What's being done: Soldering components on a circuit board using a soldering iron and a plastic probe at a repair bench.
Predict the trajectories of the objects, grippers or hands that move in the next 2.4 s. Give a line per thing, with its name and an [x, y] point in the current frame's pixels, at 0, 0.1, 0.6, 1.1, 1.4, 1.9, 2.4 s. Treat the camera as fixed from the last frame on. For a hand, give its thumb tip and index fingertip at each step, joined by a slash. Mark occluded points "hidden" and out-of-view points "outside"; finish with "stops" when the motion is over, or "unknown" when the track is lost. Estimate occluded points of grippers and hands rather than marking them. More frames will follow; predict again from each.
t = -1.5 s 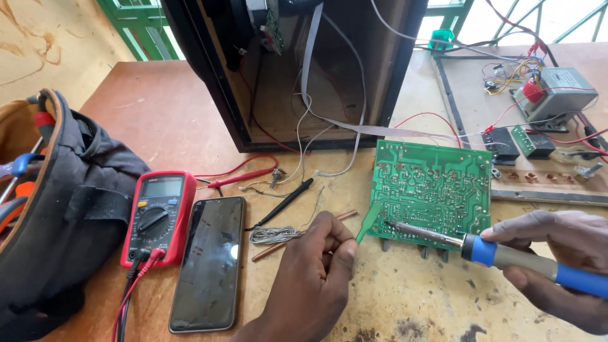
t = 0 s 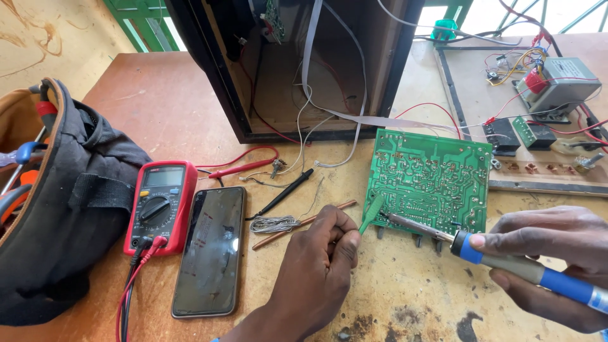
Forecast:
blue and grey soldering iron: [496, 257] [494, 263] [493, 269] [512, 259] [511, 254] [504, 257] [497, 255]
green plastic probe: [367, 220] [368, 220] [374, 220] [355, 264] [357, 221] [374, 212] [374, 212]
left hand: [353, 234]/[353, 243] [354, 234]/[354, 241] [357, 237]/[352, 245] [339, 272]/[333, 279] [343, 235]/[337, 247] [359, 227]/[358, 233] [359, 228]/[356, 235]
right hand: [494, 274]/[469, 241] [493, 278]/[467, 250] [493, 286]/[471, 259] [515, 275]/[493, 243] [515, 268]/[503, 236] [512, 274]/[500, 240] [502, 274]/[483, 242]

